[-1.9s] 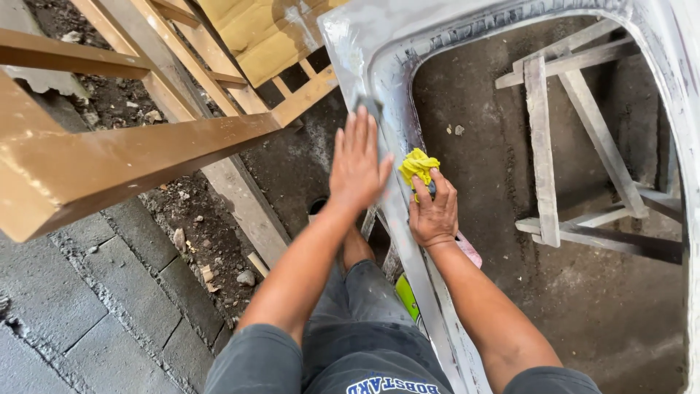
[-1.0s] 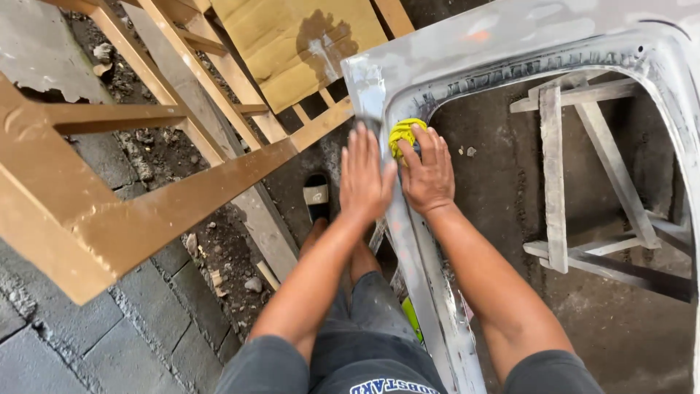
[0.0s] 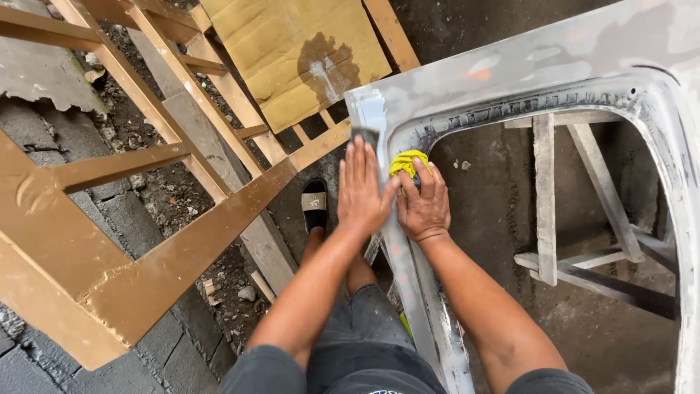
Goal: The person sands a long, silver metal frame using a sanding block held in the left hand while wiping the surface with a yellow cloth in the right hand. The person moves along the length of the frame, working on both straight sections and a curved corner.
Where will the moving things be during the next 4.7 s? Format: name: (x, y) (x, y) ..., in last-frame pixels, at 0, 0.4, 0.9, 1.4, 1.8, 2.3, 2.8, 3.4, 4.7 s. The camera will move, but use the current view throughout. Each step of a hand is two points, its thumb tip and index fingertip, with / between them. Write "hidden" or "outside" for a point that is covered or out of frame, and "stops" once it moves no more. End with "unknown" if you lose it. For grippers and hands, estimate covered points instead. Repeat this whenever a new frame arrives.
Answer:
dark grey sanding block: (364, 137) (367, 151) (364, 149) (366, 144) (356, 97) (371, 86) (389, 73) (381, 69) (423, 71)
left hand: (395, 176)/(363, 142) (398, 187)/(365, 152) (396, 184)/(363, 149) (399, 180)/(366, 146) (395, 139)/(359, 105) (405, 137)/(373, 97) (419, 128)/(387, 85) (421, 121)/(384, 79) (452, 134)/(416, 85)

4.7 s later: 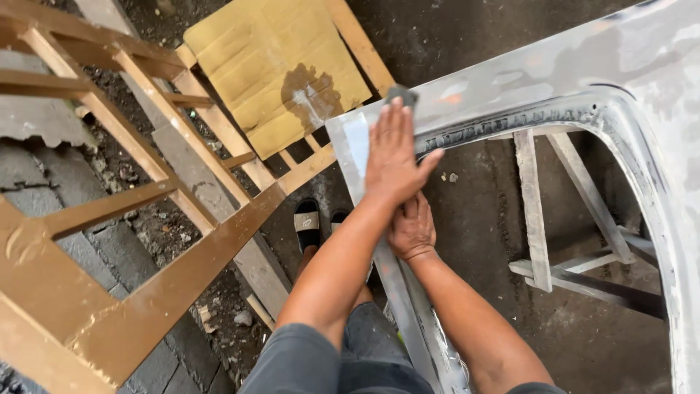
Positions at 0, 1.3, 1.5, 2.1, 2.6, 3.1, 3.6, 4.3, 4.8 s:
dark grey sanding block: (401, 97) (340, 124) (397, 95) (405, 100) (408, 108) (422, 112) (345, 104) (351, 172) (358, 175)
left hand: (434, 155)/(396, 111) (388, 163)/(348, 127) (430, 150)/(389, 107) (436, 155)/(396, 107) (441, 163)/(401, 115) (445, 174)/(415, 119) (385, 142)/(345, 107) (380, 205)/(350, 172) (383, 209)/(357, 175)

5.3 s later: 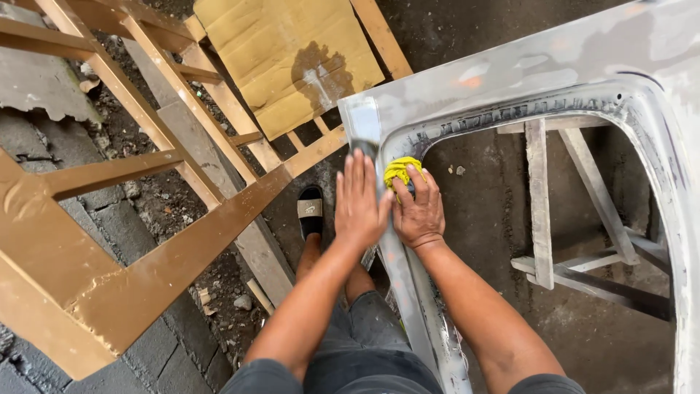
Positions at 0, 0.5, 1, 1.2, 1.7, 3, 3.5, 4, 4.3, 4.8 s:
dark grey sanding block: (364, 149) (366, 149) (377, 141) (385, 122) (365, 139) (360, 139) (378, 217) (383, 155) (372, 139) (356, 109)
yellow cloth: (401, 172) (400, 171) (401, 171) (402, 172) (401, 171) (420, 100) (350, 148) (406, 192) (406, 198) (404, 197)
left hand: (389, 184)/(362, 149) (390, 188)/(365, 153) (382, 184)/(379, 148) (389, 169)/(386, 133) (382, 180)/(364, 144) (375, 171)/(358, 141) (393, 259)/(382, 228) (387, 194)/(381, 160) (385, 184)/(372, 147) (378, 153)/(355, 117)
right hand: (395, 199)/(394, 179) (394, 199)/(394, 180) (394, 197)/(394, 179) (394, 198)/(394, 178) (394, 198)/(394, 179) (414, 128)/(415, 108) (371, 178)/(351, 165) (411, 225)/(408, 206) (399, 232)/(402, 209) (396, 229)/(402, 207)

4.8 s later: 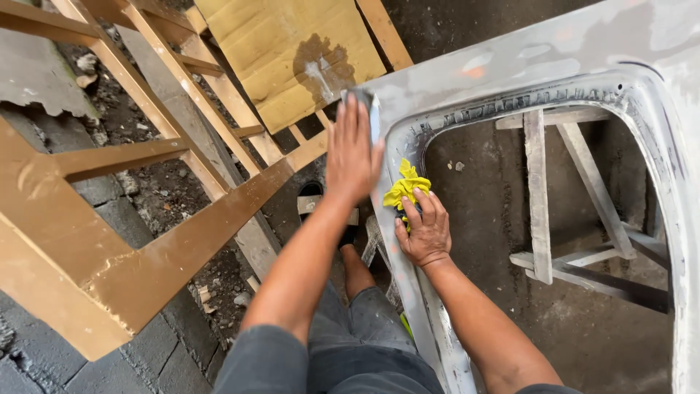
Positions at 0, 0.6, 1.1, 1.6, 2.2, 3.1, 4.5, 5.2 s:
dark grey sanding block: (357, 98) (361, 131) (371, 124) (371, 114) (357, 121) (481, 68) (364, 147) (392, 217)
yellow cloth: (406, 188) (407, 187) (407, 187) (405, 187) (404, 188) (400, 165) (426, 150) (392, 158)
left hand: (379, 143)/(356, 107) (389, 168)/(361, 133) (397, 163)/(371, 123) (401, 158)/(374, 117) (398, 157)/(367, 120) (490, 130)/(475, 77) (391, 187)/(365, 154) (402, 259)/(392, 224)
right hand: (398, 220)/(403, 198) (398, 220)/(403, 198) (397, 221)/(402, 198) (396, 220)/(400, 198) (396, 220)/(401, 198) (395, 222)/(401, 203) (428, 170)/(431, 154) (401, 186)/(394, 172)

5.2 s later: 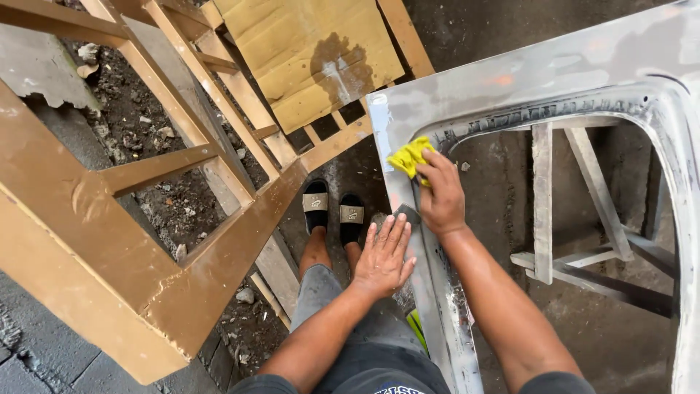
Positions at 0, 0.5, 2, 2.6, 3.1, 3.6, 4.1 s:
dark grey sanding block: (406, 216) (386, 114) (410, 76) (370, 96) (416, 96) (460, 97) (487, 91)
yellow cloth: (410, 156) (425, 202) (421, 201) (417, 201) (418, 203) (420, 204) (426, 206)
left hand: (415, 258)/(405, 222) (409, 169)/(389, 127) (435, 135)/(413, 84) (408, 138)/(375, 96) (434, 155)/(419, 105) (463, 156)/(453, 103) (483, 154)/(474, 101)
right hand: (418, 185)/(412, 171) (419, 235)/(419, 213) (408, 237)/(414, 215) stops

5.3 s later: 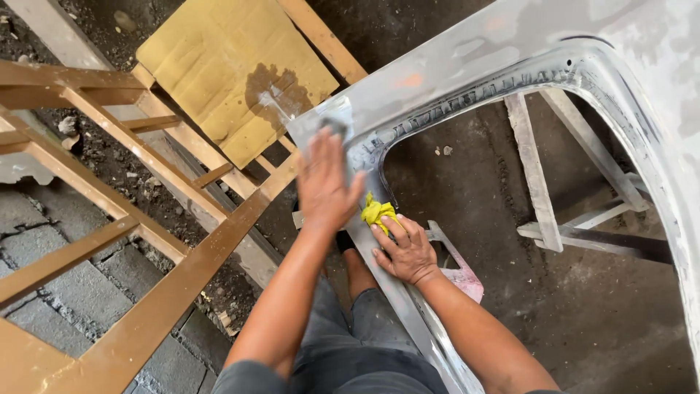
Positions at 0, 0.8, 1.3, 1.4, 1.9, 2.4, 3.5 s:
dark grey sanding block: (332, 129) (350, 79) (341, 175) (363, 206) (358, 236) (327, 137) (340, 151)
yellow cloth: (378, 213) (382, 212) (408, 120) (396, 76) (345, 191) (394, 226) (392, 225)
left hand: (369, 170)/(340, 130) (387, 132)/(345, 90) (371, 211)/(340, 181) (381, 242)/(356, 211) (389, 276)/(376, 244) (362, 183)/(333, 147) (372, 191)/(341, 152)
right hand: (375, 248)/(373, 226) (380, 247)/(377, 226) (405, 153)/(405, 135) (384, 120)/(387, 93) (374, 214)/(351, 200) (398, 258)/(396, 238) (394, 257)/(392, 237)

